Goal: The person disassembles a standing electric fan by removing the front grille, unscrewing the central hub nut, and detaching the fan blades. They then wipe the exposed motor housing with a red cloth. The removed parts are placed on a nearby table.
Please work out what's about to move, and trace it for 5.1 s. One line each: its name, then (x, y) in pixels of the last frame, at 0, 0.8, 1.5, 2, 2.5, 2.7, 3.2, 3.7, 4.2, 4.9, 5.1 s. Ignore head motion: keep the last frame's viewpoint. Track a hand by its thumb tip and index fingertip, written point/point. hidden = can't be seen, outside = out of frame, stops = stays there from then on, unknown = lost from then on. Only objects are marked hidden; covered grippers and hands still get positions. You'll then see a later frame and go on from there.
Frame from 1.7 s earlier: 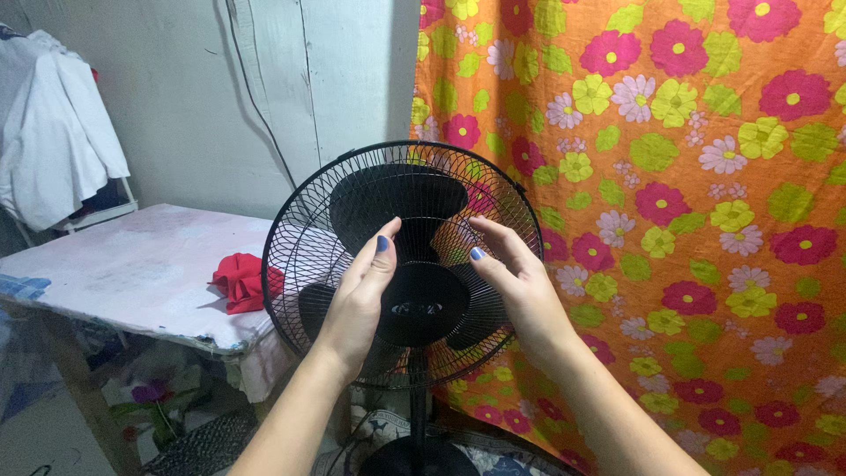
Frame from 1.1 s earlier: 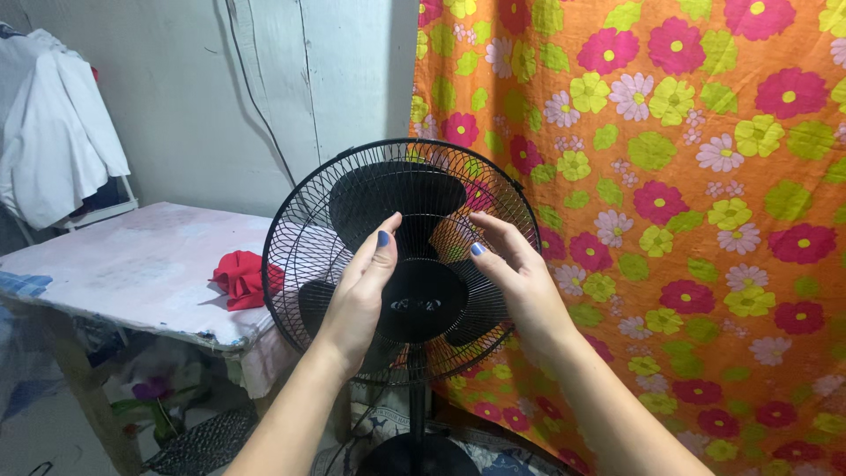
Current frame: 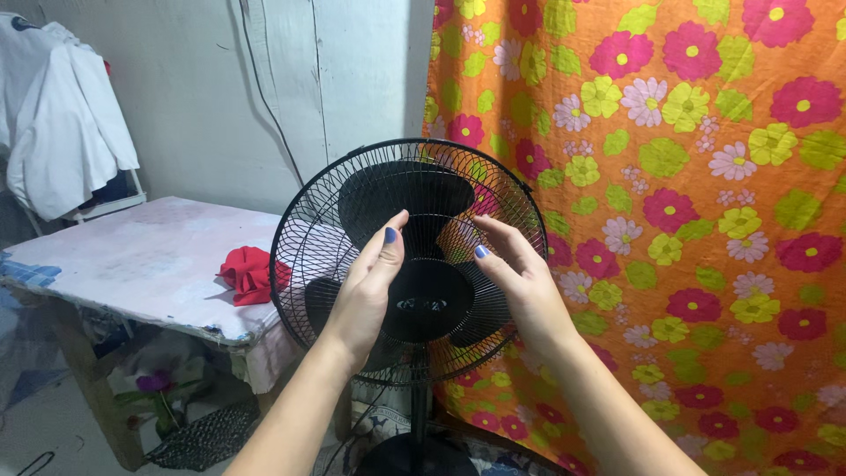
right hand: (481, 253)/(476, 220) (485, 195)/(489, 175) (517, 187)/(523, 187) (521, 185)/(534, 218) (525, 181)/(520, 187) (520, 180)/(518, 188) (482, 155)/(511, 134) (398, 204)/(424, 132) (406, 205)/(432, 133) stops

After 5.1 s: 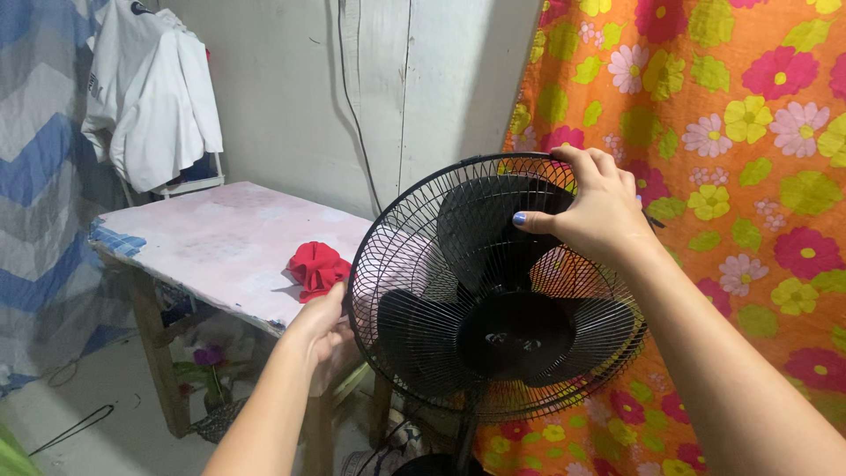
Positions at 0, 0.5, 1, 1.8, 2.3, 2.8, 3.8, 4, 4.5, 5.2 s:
left hand: (344, 280)/(362, 294) (344, 289)/(360, 297) (329, 260)/(320, 267) (506, 250)/(476, 151) (501, 247)/(476, 148) (502, 249)/(471, 146) (493, 246)/(468, 146) (493, 247)/(468, 145) (498, 244)/(469, 140) (342, 319)/(351, 320)
right hand: (521, 227)/(560, 151) (520, 227)/(557, 152) (509, 227)/(551, 150) (651, 265)/(687, 245) (620, 387)/(604, 379) (609, 378)/(604, 373) (621, 379)/(603, 378) (621, 380)/(606, 379) (624, 233)/(680, 193) (563, 248)/(595, 161)

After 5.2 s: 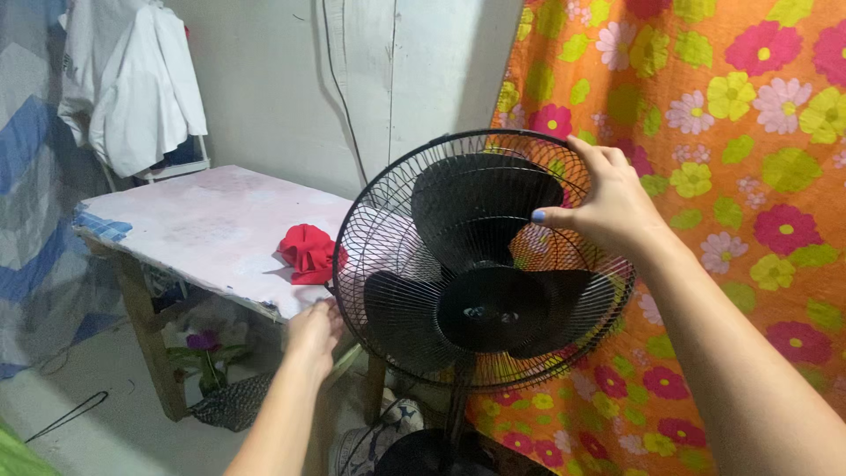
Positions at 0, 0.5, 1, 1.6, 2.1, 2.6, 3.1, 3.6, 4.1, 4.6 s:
left hand: (327, 301)/(336, 301) (321, 280)/(331, 292) (320, 288)/(327, 307) (341, 285)/(332, 307) (443, 110)/(430, 131) (435, 114)/(430, 136) (429, 149)/(431, 145) (429, 120)/(416, 130) (443, 214)/(410, 163) (445, 209)/(406, 164)
right hand: (541, 223)/(572, 136) (539, 219)/(578, 134) (538, 222)/(580, 134) (565, 236)/(641, 179) (567, 235)/(638, 182) (564, 235)/(637, 183) (565, 235)/(637, 182) (571, 227)/(639, 177) (415, 137)/(450, 133) (421, 151)/(442, 153)

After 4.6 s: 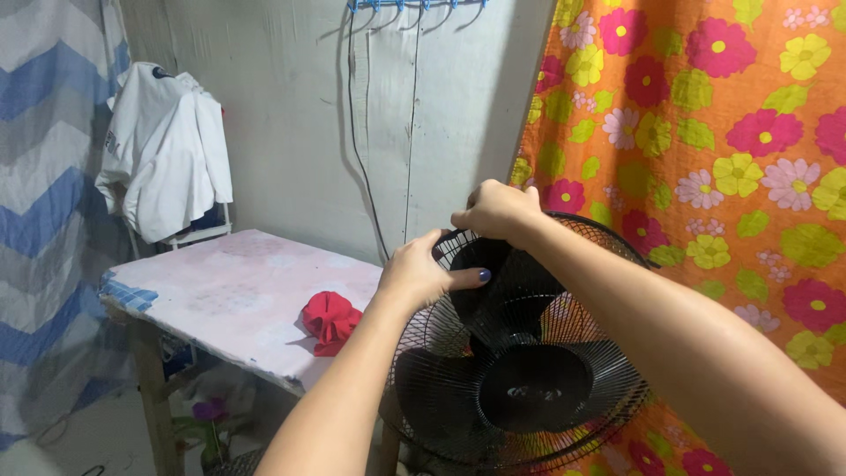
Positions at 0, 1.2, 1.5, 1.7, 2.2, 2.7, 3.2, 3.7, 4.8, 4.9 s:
black wire front fan grille: (526, 361) (522, 355) (526, 358) (529, 360) (527, 362) (530, 361) (525, 363) (565, 248) (161, 223) (147, 259)
left hand: (483, 281)/(443, 235) (438, 334)/(358, 291) (437, 338)/(359, 289) (437, 338)/(365, 288) (440, 341)/(367, 287) (445, 340)/(375, 287) (431, 342)/(359, 288) (434, 211)/(337, 155) (29, 224)/(12, 207) (19, 233)/(37, 230)
right hand: (456, 223)/(474, 223) (631, 352)/(667, 341) (633, 353)/(680, 342) (637, 354)/(684, 344) (637, 362)/(682, 350) (645, 369)/(686, 356) (646, 369)/(692, 347) (744, 245)/(762, 243) (197, 275)/(279, 236) (194, 308)/(246, 264)

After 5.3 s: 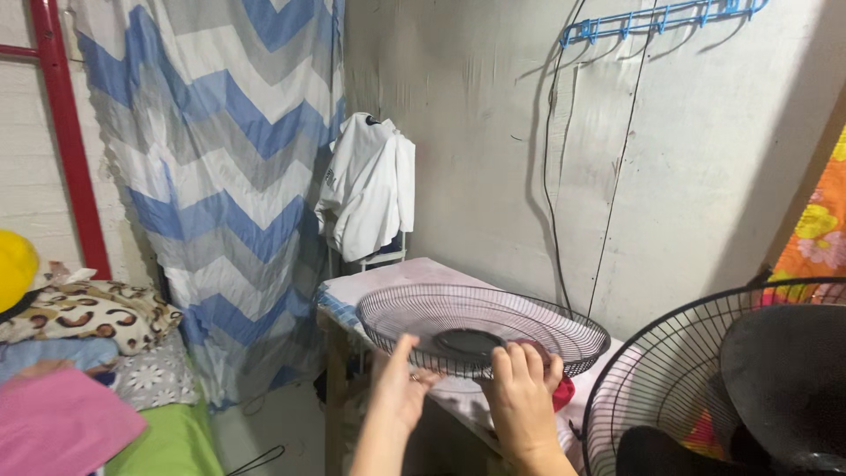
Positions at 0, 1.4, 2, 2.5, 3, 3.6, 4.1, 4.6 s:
black wire front fan grille: (476, 335) (480, 313) stops
red cloth: (563, 391) (527, 388) (540, 388) stops
black three-blade fan propeller: (791, 423) (791, 423) (791, 423) (779, 436) (773, 429) (785, 439) (787, 441) (792, 444)
left hand: (417, 335)/(410, 333) (448, 337)/(399, 352) (734, 428)/(721, 381) outside/(739, 444) outside/(752, 446) outside/(758, 453) outside/(758, 454) outside/(765, 451)
right hand: (483, 381)/(496, 346) (491, 450)/(493, 426) outside outside outside outside outside outside

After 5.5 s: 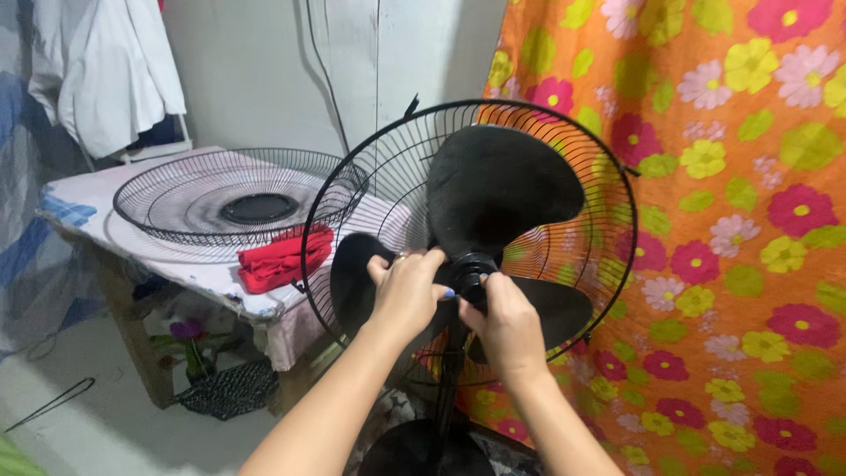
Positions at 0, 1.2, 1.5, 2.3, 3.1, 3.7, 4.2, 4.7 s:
right hand: (462, 304)/(483, 285) (460, 294)/(500, 293) (459, 291)/(497, 299) (474, 298)/(492, 273) (482, 303)/(493, 278) (472, 319)/(486, 278) (468, 313)/(482, 276) (464, 306)/(492, 294)

